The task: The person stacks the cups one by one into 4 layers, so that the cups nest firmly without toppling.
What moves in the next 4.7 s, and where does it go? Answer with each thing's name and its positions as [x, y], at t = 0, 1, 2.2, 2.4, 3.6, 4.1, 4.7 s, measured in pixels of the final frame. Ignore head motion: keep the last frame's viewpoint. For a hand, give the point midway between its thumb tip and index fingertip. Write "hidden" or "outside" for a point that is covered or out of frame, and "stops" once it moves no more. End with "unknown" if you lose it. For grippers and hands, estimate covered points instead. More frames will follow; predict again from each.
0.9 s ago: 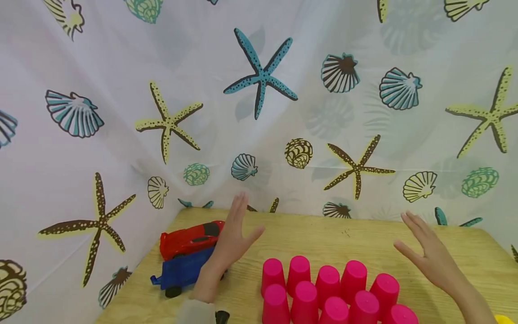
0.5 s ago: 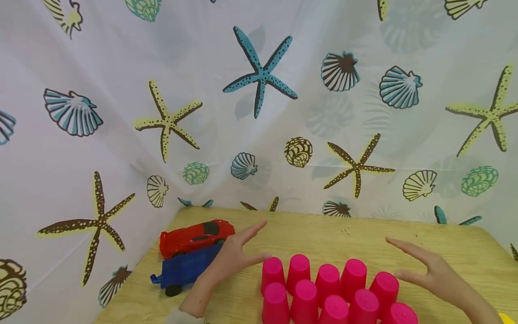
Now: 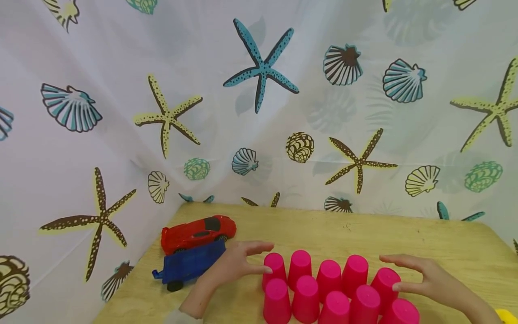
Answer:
pink plastic cup: [274, 268] [265, 246] [307, 225] stops
pink plastic cup: [385, 285] [386, 285] [388, 283] [387, 283] [379, 236] [348, 224] [331, 227]
left hand: [259, 247] [248, 227] [290, 207] [290, 208] [261, 223] [262, 266] [262, 276]
right hand: [360, 259] [361, 264] [362, 262] [362, 262] [363, 223] [332, 211] [314, 214]

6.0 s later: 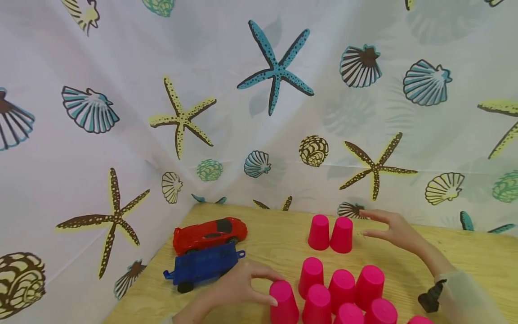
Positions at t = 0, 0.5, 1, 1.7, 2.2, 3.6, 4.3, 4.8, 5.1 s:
pink plastic cup: [283, 302] [279, 262] [318, 218] [367, 221] [374, 237] [366, 238] stops
pink plastic cup: [420, 320] [420, 320] [420, 320] [420, 320] outside outside [441, 306] [426, 241] [406, 237]
left hand: [267, 274] [260, 237] [295, 201] [348, 205] [359, 221] [348, 219] [316, 199] [301, 237] [301, 252]
right hand: [337, 217] [369, 234] [391, 279] [393, 298] [394, 299] [395, 300] [416, 278] [408, 231] [385, 222]

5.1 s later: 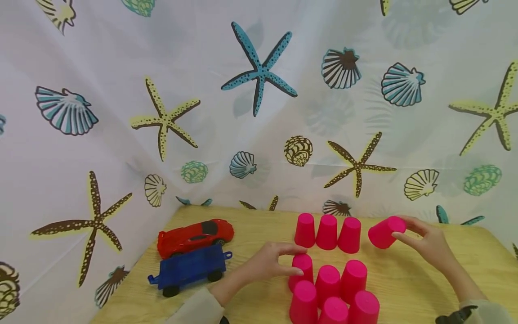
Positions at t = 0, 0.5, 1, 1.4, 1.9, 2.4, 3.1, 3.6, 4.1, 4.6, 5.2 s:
pink plastic cup: [386, 232] [376, 237] stops
pink plastic cup: [301, 271] [301, 272] [300, 272] [301, 272] [290, 251] [300, 198] [319, 205] stops
pink plastic cup: [363, 309] [363, 309] [363, 309] [363, 309] [363, 309] [363, 309] [364, 309] [364, 310] [364, 310] [391, 295] [401, 228]
left hand: [287, 250] [287, 251] [286, 252] [285, 252] [273, 231] [279, 185] [302, 189] [301, 190] [301, 190] [285, 192] [285, 255]
right hand: [367, 219] [354, 222] [350, 221] [350, 221] [363, 219] [356, 259] [345, 285] [344, 285] [345, 286] [373, 268] [384, 218]

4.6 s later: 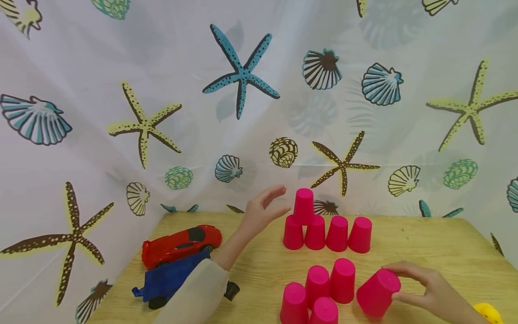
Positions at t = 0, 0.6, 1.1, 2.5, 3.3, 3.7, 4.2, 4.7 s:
pink plastic cup: [378, 293] [386, 225] [361, 208] [353, 209] stops
pink plastic cup: [294, 304] [294, 304] [293, 305] [292, 305] [273, 245] [298, 202] [327, 193] [334, 204]
left hand: [272, 194] [273, 259] [274, 280] [275, 280] [251, 225] [273, 190] [307, 182] [319, 193]
right hand: [360, 267] [369, 216] [345, 198] [335, 196] [336, 228] [321, 252] [320, 258] [324, 259]

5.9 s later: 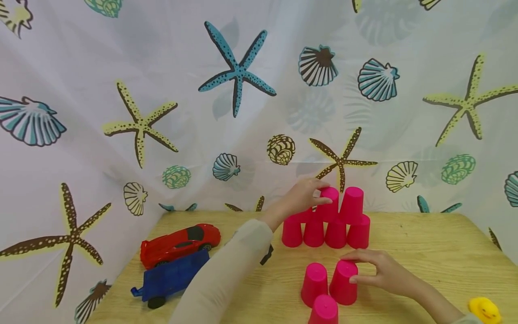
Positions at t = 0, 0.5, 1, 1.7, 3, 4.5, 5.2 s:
pink plastic cup: [343, 282] [344, 282] [344, 281] [364, 277] [353, 174] [342, 176] [342, 176]
pink plastic cup: [314, 283] [314, 283] [314, 283] [314, 283] [312, 285] [310, 285] [282, 235]
left hand: [311, 191] [310, 189] [309, 189] [290, 195] [296, 262] [294, 262] [261, 217]
right hand: [323, 258] [323, 258] [323, 257] [343, 254] [336, 166] [324, 160] [321, 222]

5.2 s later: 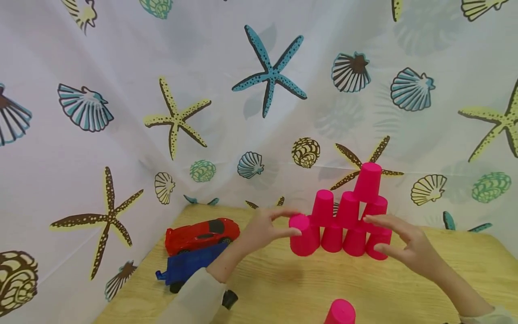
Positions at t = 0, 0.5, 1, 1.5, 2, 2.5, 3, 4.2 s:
pink plastic cup: [303, 235] [314, 178] [337, 177] stops
pink plastic cup: [341, 313] [341, 313] [341, 312] [341, 311] [342, 311] [346, 311] [379, 264] [384, 146]
left hand: [284, 216] [292, 165] [318, 164] [320, 166] [322, 164] [317, 168] [296, 197] [297, 216]
right hand: [345, 226] [322, 278] [321, 290] [321, 291] [322, 291] [328, 290] [368, 244] [371, 136]

